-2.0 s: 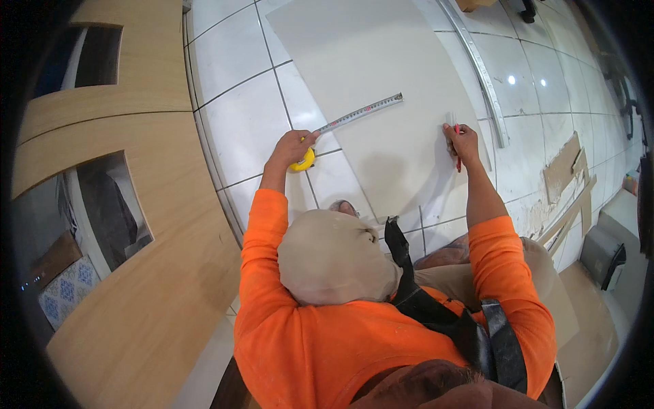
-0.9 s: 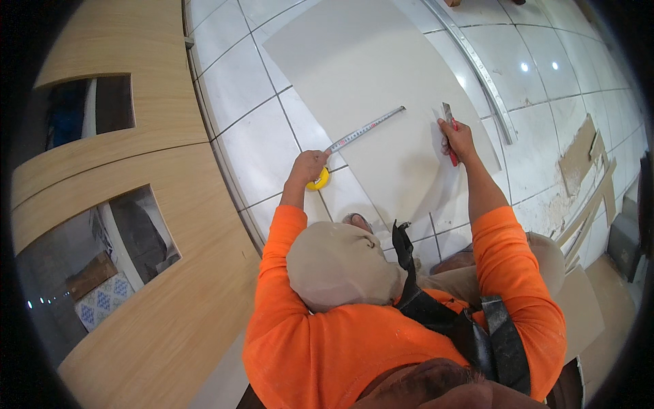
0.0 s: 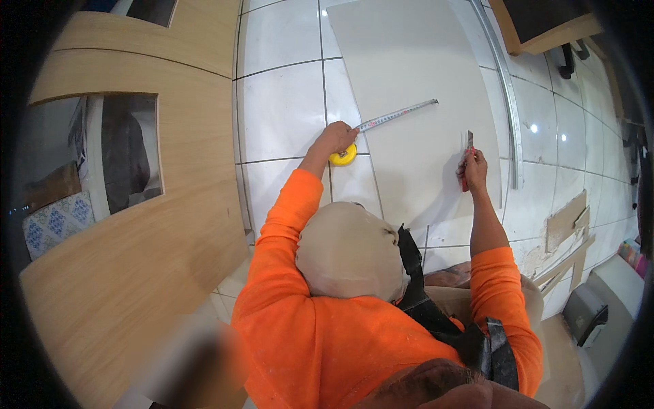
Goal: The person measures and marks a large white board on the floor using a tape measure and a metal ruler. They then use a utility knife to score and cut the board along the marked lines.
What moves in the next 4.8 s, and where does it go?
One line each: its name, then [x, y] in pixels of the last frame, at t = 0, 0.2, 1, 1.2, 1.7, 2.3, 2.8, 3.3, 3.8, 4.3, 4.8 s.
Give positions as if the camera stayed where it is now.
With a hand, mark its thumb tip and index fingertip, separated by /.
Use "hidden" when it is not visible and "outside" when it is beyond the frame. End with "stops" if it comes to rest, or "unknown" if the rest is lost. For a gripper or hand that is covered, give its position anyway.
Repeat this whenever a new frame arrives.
red utility knife: [467, 162] [466, 160] [448, 121] [449, 124] [452, 127] [456, 127] [462, 131] [456, 126] [456, 123] [456, 123] [458, 134]
right hand: [468, 149]/[465, 153] [463, 145]/[462, 151] [441, 113]/[443, 111] [440, 114]/[442, 112] [446, 116]/[449, 113] [448, 113]/[448, 113] [462, 126]/[463, 131] [456, 127]/[457, 129] [456, 125]/[458, 127] [458, 126]/[458, 128] [459, 140]/[459, 140]

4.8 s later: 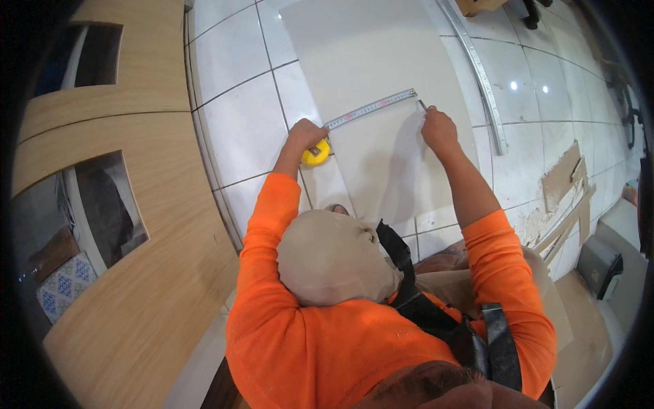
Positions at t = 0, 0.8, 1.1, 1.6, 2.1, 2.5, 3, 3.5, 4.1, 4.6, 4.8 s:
yellow tape measure: [316, 152] [333, 134] [348, 123] [350, 122] [313, 185] [317, 153] [322, 191] stops
red utility knife: [427, 111] [424, 113] [425, 115] [427, 132] [469, 204] [469, 160] [437, 155] [430, 155] [432, 150] stops
large white board: [380, 90] [380, 90] [380, 90] [380, 90] [378, 103] [365, 74] [364, 67] stops
left hand: [325, 129]/[316, 138] [349, 109]/[342, 119] [358, 97]/[353, 106] [358, 94]/[353, 106] [312, 155]/[314, 161] [310, 124]/[318, 131] [342, 170]/[337, 178] [342, 180]/[336, 186] [337, 175]/[330, 183] stops
right hand: [429, 117]/[430, 116] [427, 119]/[426, 118] [427, 122]/[427, 120] [429, 140]/[430, 140] [470, 190]/[471, 195] [473, 143]/[467, 148] [435, 132]/[431, 140] [424, 139]/[425, 143] [426, 132]/[428, 136] [419, 135]/[421, 138] [418, 135]/[420, 139]

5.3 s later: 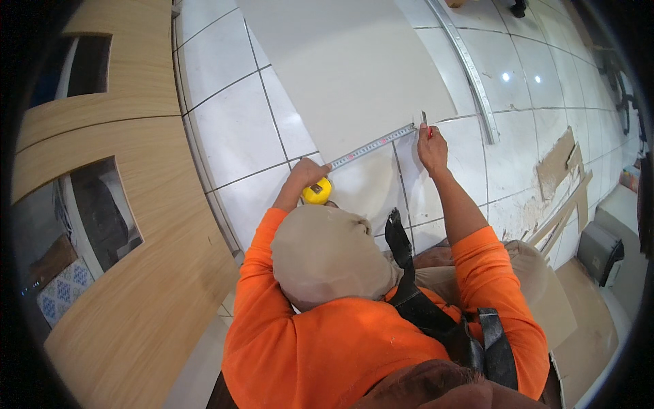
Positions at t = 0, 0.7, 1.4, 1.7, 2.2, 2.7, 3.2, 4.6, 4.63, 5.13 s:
yellow tape measure: [317, 190] [316, 192] [316, 194] [317, 194] [317, 191] [317, 193] [320, 189] [361, 214] [359, 208] [312, 154]
red utility knife: [428, 132] [422, 136] [418, 135] [420, 136] [426, 134] [419, 137] [440, 147] [491, 150] [491, 150] [476, 143]
large white board: [345, 56] [345, 56] [345, 56] [345, 56] [345, 56] [345, 56] [345, 56] [365, 97] [367, 93] [364, 91]
left hand: [331, 167]/[320, 177] [328, 168]/[319, 181] [326, 169]/[317, 180] [328, 168]/[317, 182] [328, 167]/[315, 181] [327, 168]/[315, 181] [328, 165]/[316, 179] [380, 197]/[371, 213] [375, 188]/[369, 203] [306, 122]/[316, 134]
right hand: [420, 126]/[425, 133] [419, 138]/[423, 141] [417, 137]/[420, 138] [420, 139]/[422, 140] [424, 139]/[429, 141] [419, 141]/[422, 141] [438, 155]/[440, 156] [487, 143]/[488, 144] [485, 144]/[486, 147] [464, 142]/[478, 144]

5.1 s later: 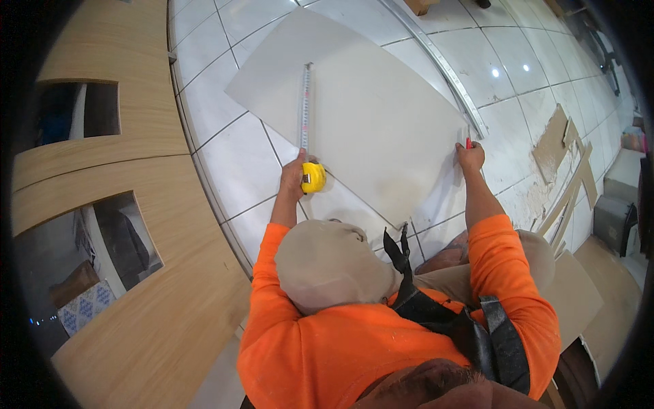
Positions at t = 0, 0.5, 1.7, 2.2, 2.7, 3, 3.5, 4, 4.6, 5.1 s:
yellow tape measure: [313, 178] [365, 189] [382, 190] [348, 204] [352, 203] [355, 206] [368, 208] [416, 119] [437, 87] [430, 79]
red utility knife: [469, 142] [410, 143] [424, 178] [389, 192] [392, 190] [392, 192] [398, 197] [439, 121] [465, 113] [470, 127]
left hand: [303, 149]/[314, 159] [356, 159]/[374, 164] [291, 112]/[287, 115] [288, 124]/[277, 120] [290, 131]/[282, 123] [291, 138]/[280, 127] [294, 150]/[282, 136] [324, 84]/[319, 67] [374, 57]/[373, 48] [381, 59]/[381, 58]
right hand: [457, 143]/[472, 143] [397, 137]/[396, 143] [412, 192]/[409, 183] [377, 203]/[374, 196] [378, 201]/[378, 193] [380, 203]/[379, 197] [387, 207]/[384, 201] [426, 129]/[424, 126] [455, 120]/[456, 114] [443, 130]/[454, 104]

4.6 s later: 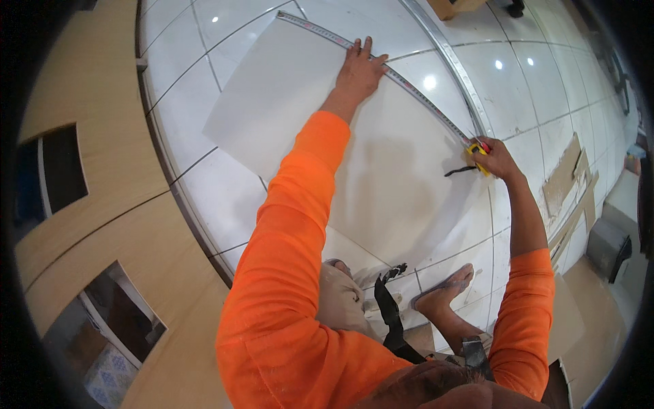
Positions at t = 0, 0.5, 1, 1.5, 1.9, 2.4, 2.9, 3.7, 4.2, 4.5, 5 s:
yellow tape measure: [477, 156] [473, 151] [458, 135] [458, 135] [458, 135] [458, 135] [448, 163] [375, 237] [365, 239] [362, 223] [239, 193]
red utility knife: [484, 147] [488, 166] [409, 145] [405, 136] [405, 136] [392, 152] [456, 154] [372, 207] [368, 214] [374, 206] [479, 158]
left hand: [387, 68]/[386, 55] [394, 72]/[394, 68] [396, 73]/[394, 70] [397, 74]/[395, 71] [398, 75]/[396, 70] [395, 80]/[394, 75] [389, 78]/[390, 74] [319, 184]/[315, 176] [346, 205]/[346, 193] [348, 201]/[352, 191] [253, 184]/[229, 180]
right hand: [473, 155]/[473, 144] [458, 165]/[474, 136] [414, 114]/[400, 126] [417, 108]/[399, 116] [416, 105]/[401, 115] [403, 121]/[390, 135] [436, 166]/[464, 144] [358, 228]/[372, 200] [352, 234]/[369, 201] [348, 224]/[364, 202] [470, 152]/[479, 149]

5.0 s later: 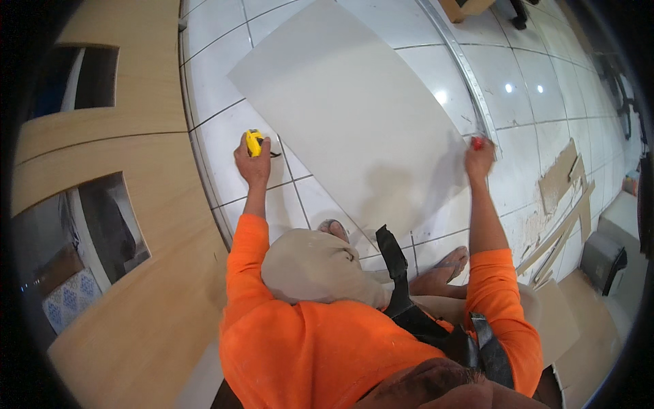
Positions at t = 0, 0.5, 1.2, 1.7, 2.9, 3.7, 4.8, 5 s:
yellow tape measure: [253, 143] [248, 163] stops
red utility knife: [477, 143] [487, 142] [466, 162] [431, 202] [434, 214] stops
large white board: [349, 112] [356, 112] [329, 88] [336, 83] stops
long metal ruler: [458, 56] [451, 48] [414, 54] [346, 71] [337, 86] [340, 87] [334, 82] [334, 82]
left hand: [267, 141]/[244, 136] [368, 231]/[384, 196] [343, 202]/[359, 164] [352, 89]/[323, 64] [347, 85]/[315, 61] stops
right hand: [468, 137]/[477, 136] [482, 146]/[493, 135] [451, 161]/[460, 143] [424, 201]/[433, 176] [425, 220]/[430, 188] stops

